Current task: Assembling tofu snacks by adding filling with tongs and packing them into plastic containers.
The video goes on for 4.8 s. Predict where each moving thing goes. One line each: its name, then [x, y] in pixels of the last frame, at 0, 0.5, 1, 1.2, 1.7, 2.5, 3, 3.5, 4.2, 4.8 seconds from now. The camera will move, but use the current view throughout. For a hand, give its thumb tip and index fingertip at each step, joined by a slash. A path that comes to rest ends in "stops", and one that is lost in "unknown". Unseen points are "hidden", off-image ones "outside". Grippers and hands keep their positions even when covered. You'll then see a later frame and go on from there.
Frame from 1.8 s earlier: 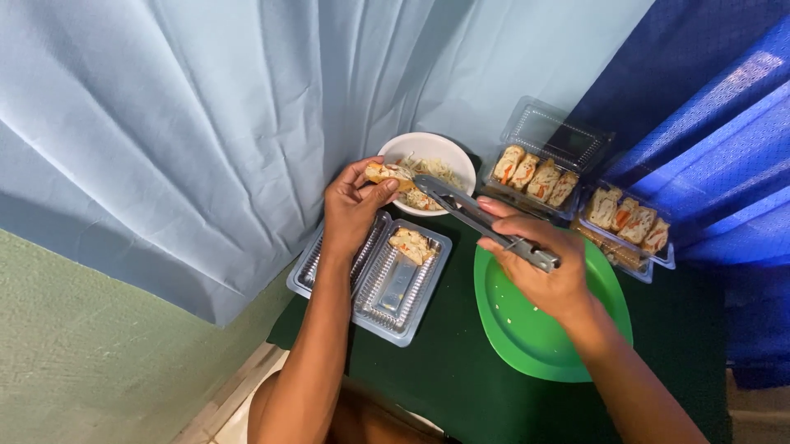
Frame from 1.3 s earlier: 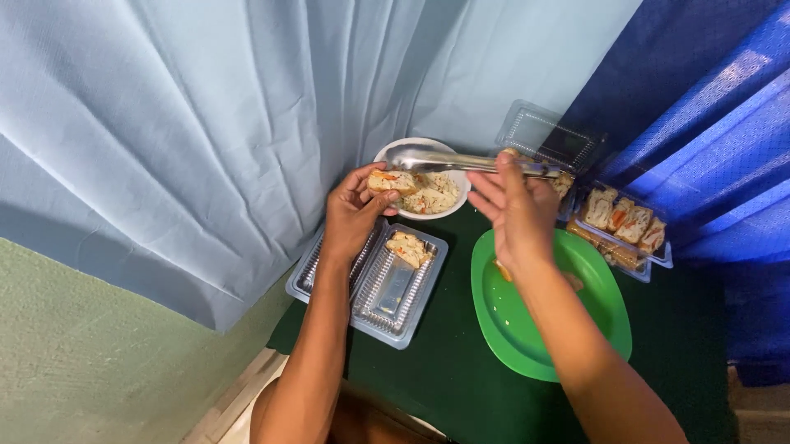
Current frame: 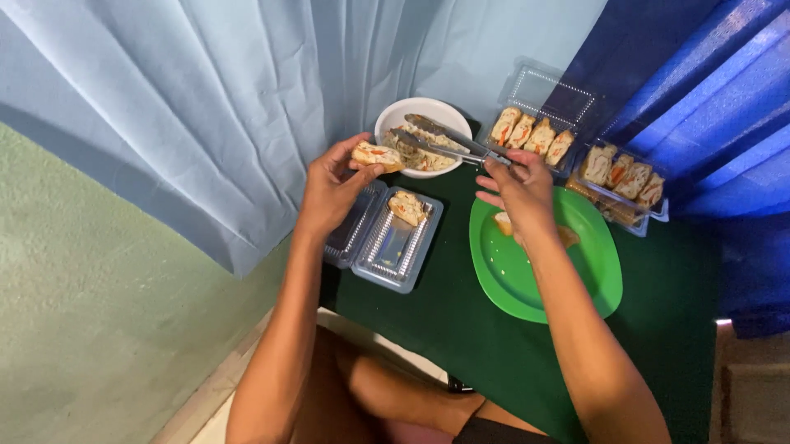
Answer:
fried tofu piece stuffed with vegetables: [377, 157] [368, 203] [377, 221] [378, 223] [386, 222] [393, 220] stops
left hand: [386, 170]/[369, 134] [377, 226]/[359, 175] [380, 243]/[377, 209] [382, 244]/[379, 213] [388, 238]/[385, 212] [387, 237]/[379, 217] stops
right hand: [488, 160]/[508, 155] [416, 225]/[427, 207] [415, 226]/[423, 197] [427, 221]/[432, 201] [426, 226]/[427, 209] [418, 230]/[414, 221] [411, 225]/[406, 222] [431, 203]/[427, 201] [426, 200]/[419, 198] [439, 205]/[433, 203]

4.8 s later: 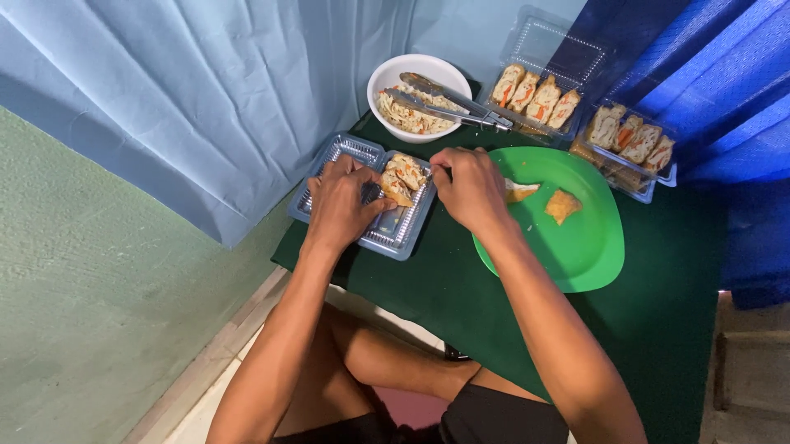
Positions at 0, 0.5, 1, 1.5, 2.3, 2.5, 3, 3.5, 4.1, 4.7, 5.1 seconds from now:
fried tofu piece with white cut face: [520, 191] [520, 191] [523, 191] [527, 191] [521, 157] [518, 170] [516, 177] [515, 177] [517, 179] stops
left hand: [389, 206]/[381, 187] [389, 210]/[379, 181] [382, 195]/[363, 163] [528, 185]/[520, 204] [523, 162]/[518, 146] [521, 169]/[521, 147] [520, 178]/[521, 157] [518, 176]/[521, 157] [514, 183]/[518, 160] [515, 187]/[525, 164] [510, 186]/[518, 160]
right hand: [439, 171]/[433, 168] [438, 170]/[436, 164] [471, 161]/[469, 175] [565, 173]/[559, 170] [525, 180]/[537, 177] [534, 176]/[555, 155] [526, 182]/[537, 158] [526, 183]/[538, 157] [535, 178]/[541, 156] [532, 184]/[535, 164] [537, 184]/[539, 164]

